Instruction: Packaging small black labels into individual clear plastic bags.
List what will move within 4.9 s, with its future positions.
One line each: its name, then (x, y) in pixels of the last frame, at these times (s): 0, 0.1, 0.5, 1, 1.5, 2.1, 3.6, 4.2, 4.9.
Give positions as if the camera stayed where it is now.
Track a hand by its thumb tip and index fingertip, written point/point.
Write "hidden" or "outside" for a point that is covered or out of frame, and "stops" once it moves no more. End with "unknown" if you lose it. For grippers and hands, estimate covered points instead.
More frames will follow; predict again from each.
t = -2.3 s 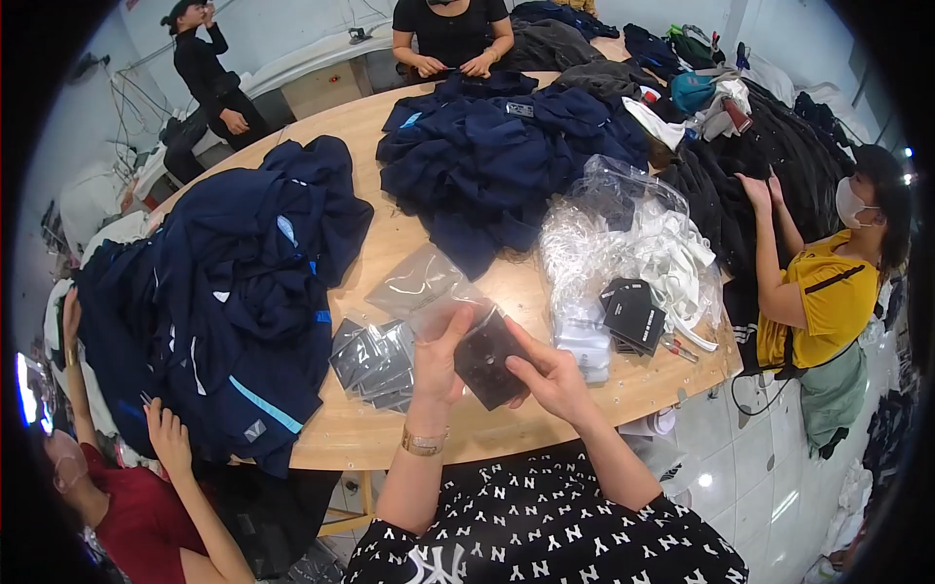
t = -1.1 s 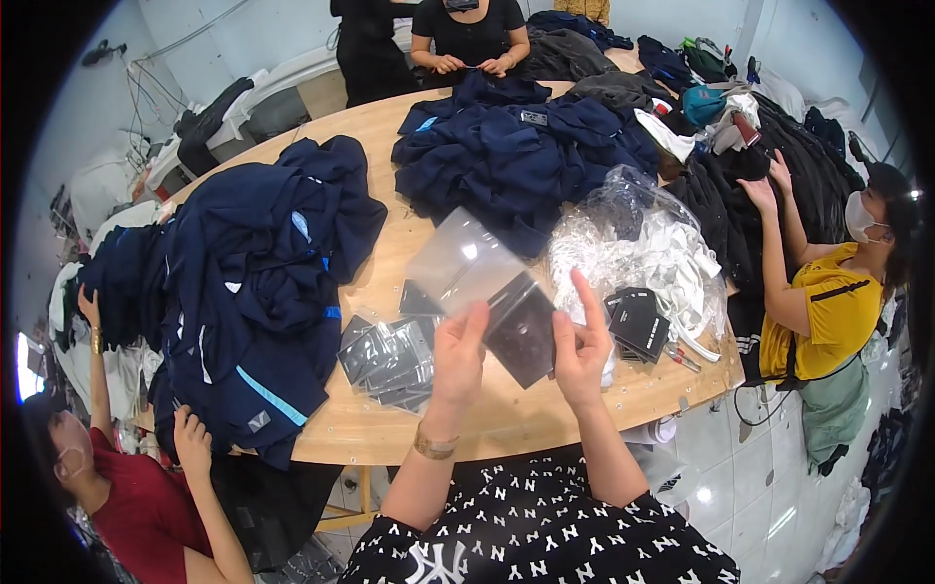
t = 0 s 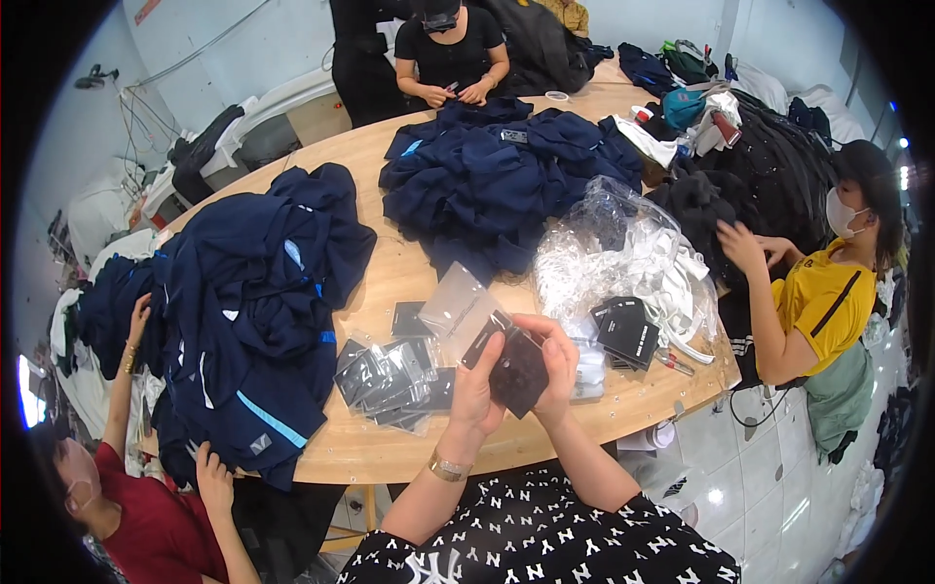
small black label: (508, 365) (507, 361) (504, 364) (491, 369) (454, 338) (463, 335) (457, 329) (466, 313) (476, 336)
small clear plastic bag: (466, 314) (462, 314) (463, 314) (453, 336) (442, 331) (454, 331) (462, 330) (470, 315) (477, 336)
left hand: (497, 339)/(502, 326) (492, 337)/(497, 324) (482, 333)/(490, 320) (459, 333)/(471, 325) (449, 322)/(450, 316) (455, 326)/(452, 314) (466, 322)/(467, 322) (496, 344)/(499, 341) (504, 367)/(505, 373)
right hand: (544, 344)/(517, 319) (544, 333)/(520, 324) (544, 339)/(522, 313) (541, 330)/(518, 352) (494, 353)/(496, 309) (508, 348)/(509, 325) (492, 358)/(501, 334) (512, 339)/(513, 348) (511, 351)/(514, 362)

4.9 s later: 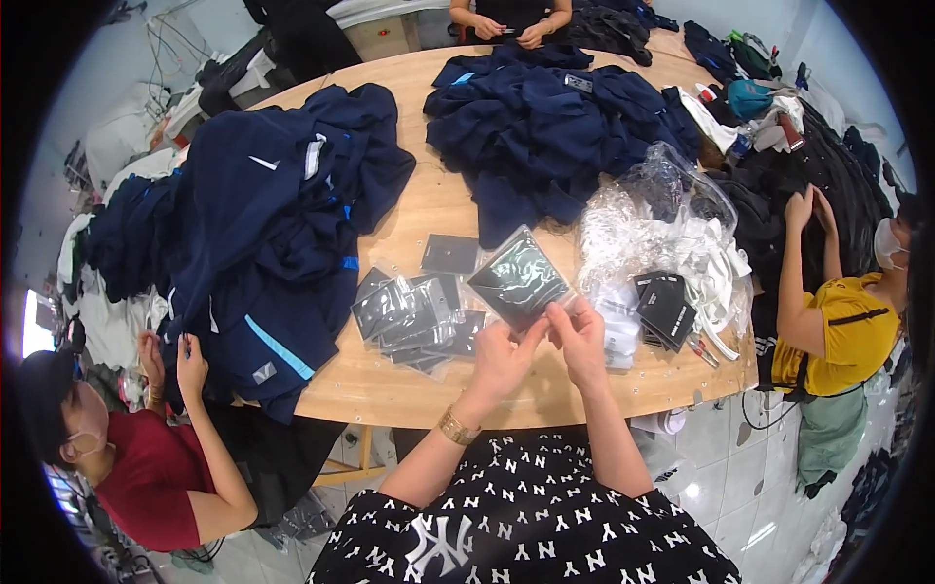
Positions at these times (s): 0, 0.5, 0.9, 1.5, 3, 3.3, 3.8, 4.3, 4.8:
small black label: (519, 283) (402, 289) (414, 297) stops
small clear plastic bag: (519, 283) (409, 289) (419, 295) stops
small clear plastic bag: hidden hidden hidden (609, 305) (523, 276) (536, 294) (540, 305) (533, 317) (532, 317)
left hand: (541, 322)/(540, 327) (436, 307)/(437, 331) (435, 317)/(468, 332) (547, 334)/(553, 345) (541, 313)/(552, 318) (542, 314)/(538, 322) (546, 320)/(553, 321) (548, 331)/(543, 340) (527, 325)/(535, 329)
right hand: (550, 306)/(552, 317) (605, 304)/(624, 287) (608, 341)/(619, 319) (609, 328)/(610, 320) (593, 319)/(604, 295) (581, 320)/(579, 315) (560, 335)/(560, 319) (555, 339)/(550, 333) (542, 331)/(545, 317)

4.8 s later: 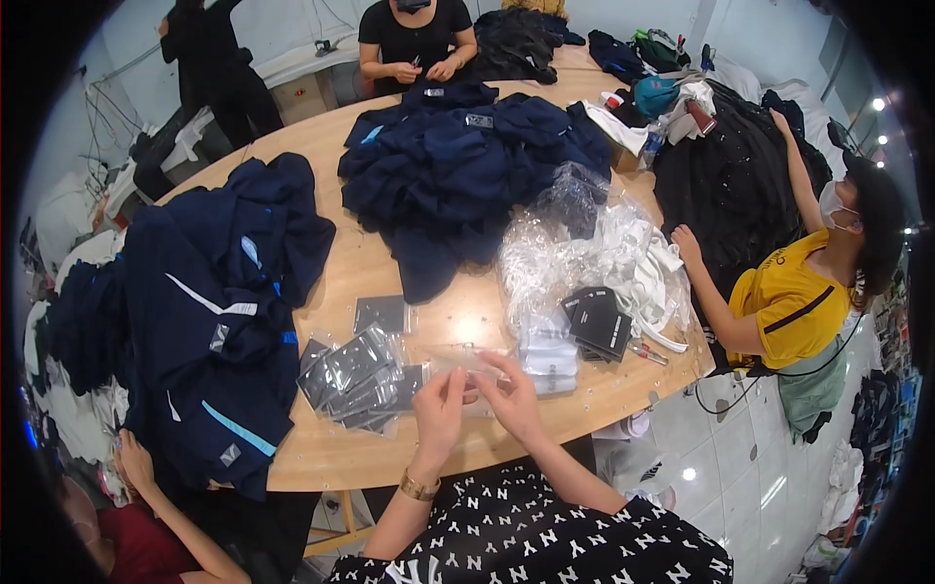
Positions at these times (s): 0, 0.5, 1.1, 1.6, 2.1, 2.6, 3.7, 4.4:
small clear plastic bag: (465, 362) (482, 373) (481, 361) (476, 369) (473, 361) (460, 353) (468, 335) (446, 346)
left hand: (460, 371)/(470, 373) (489, 379)/(472, 390) (487, 375)/(494, 383) (480, 382)/(480, 385) (483, 386)/(475, 389) (473, 376)/(456, 370) (457, 355)/(412, 340) (437, 349)/(446, 349)
right hand: (477, 373)/(478, 359) (504, 375)/(503, 369) (496, 378)/(491, 372) (491, 378)/(488, 376) (501, 364)/(498, 358) (486, 381)/(477, 359) (501, 340)/(493, 327) (479, 356)/(477, 336)

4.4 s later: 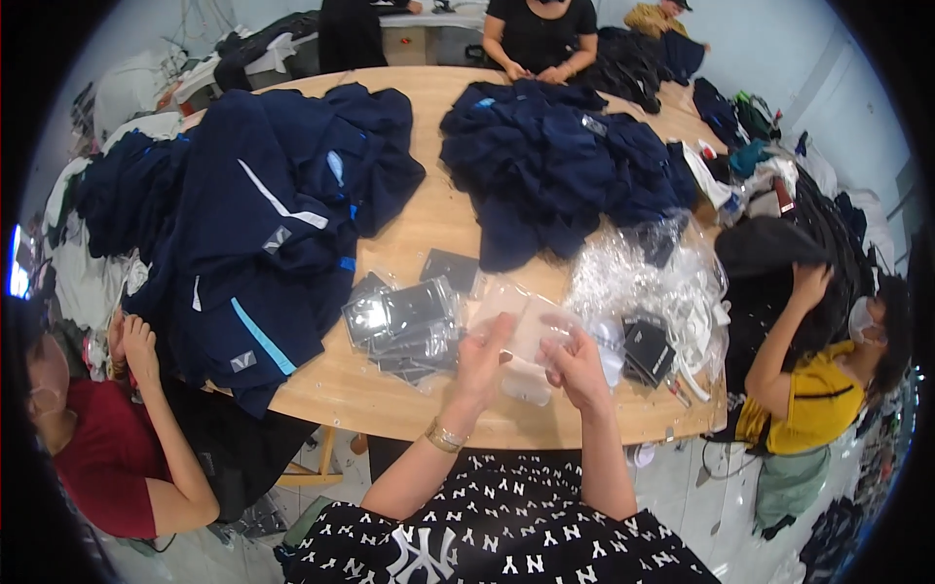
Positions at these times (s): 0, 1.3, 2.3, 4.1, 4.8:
small clear plastic bag: (514, 321) (490, 322) (457, 311) (477, 315) (472, 313)
small black label: hidden (647, 332) (538, 344) (559, 347) (540, 366)
left hand: (506, 321)/(511, 324) (468, 316)/(473, 320) (457, 306)/(463, 307) (503, 339)/(505, 341) (508, 324)/(514, 316)
right hand: (544, 339)/(544, 321) (632, 341)/(644, 323) (551, 343)/(540, 339) (570, 338)/(566, 333) (545, 350)/(543, 326)

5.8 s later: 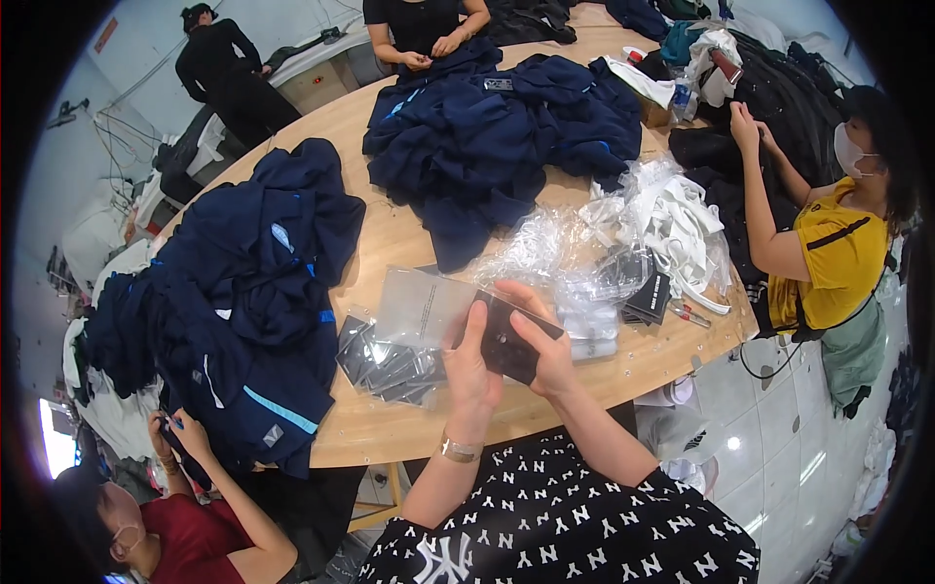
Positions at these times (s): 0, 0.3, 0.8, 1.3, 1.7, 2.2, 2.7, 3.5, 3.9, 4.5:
small clear plastic bag: (431, 311) (421, 307) (422, 308) (427, 277) (429, 296) (457, 304) (441, 319) stops
small black label: (511, 339) (510, 336) (510, 331) (508, 319) (495, 325) (485, 322) (451, 329) (432, 319) (424, 317) (422, 316)
left hand: (473, 307)/(478, 298) (465, 304)/(472, 292) (461, 300)/(472, 293) (457, 300)/(470, 287) (465, 303)/(466, 287) (477, 307)/(472, 290) (445, 307)/(448, 299) (469, 314)/(469, 310) (465, 314)/(468, 306) (476, 315)/(479, 311)
right hand: (515, 314)/(498, 290) (511, 314)/(490, 287) (505, 318)/(487, 290) (514, 297)/(503, 271) (525, 290)/(507, 276) (540, 277)/(507, 281) (497, 344)/(490, 287) (490, 338)/(492, 292) (488, 337)/(484, 290) (488, 328)/(490, 292)

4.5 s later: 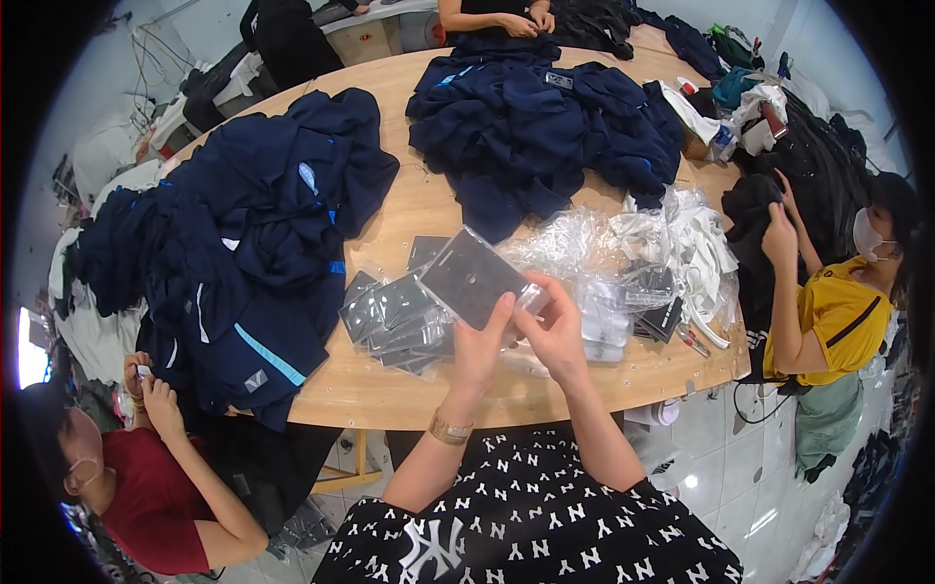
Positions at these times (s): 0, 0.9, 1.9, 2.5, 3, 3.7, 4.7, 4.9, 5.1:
small clear plastic bag: (481, 285) (461, 295) (417, 307) stops
small black label: (475, 280) (457, 295) (412, 314) stops
small clear plastic bag: hidden hidden (600, 316) (520, 331) (522, 323) (521, 319) (537, 329) (548, 310) (530, 314)
left hand: (505, 295)/(507, 292) (512, 323)/(510, 316) (405, 321)/(446, 329) (515, 333)/(514, 351) (524, 325)/(521, 339) (520, 325)/(522, 339) (542, 352)/(528, 357) (534, 346)/(523, 351) (526, 325)/(539, 333)
right hand: (513, 310)/(522, 275) (518, 306)/(520, 319) (570, 344)/(581, 322) (552, 328)/(540, 335) (534, 342)/(529, 333) (537, 336)/(538, 331) (556, 332)/(557, 310) (567, 321)/(565, 303) (565, 322)/(555, 308)

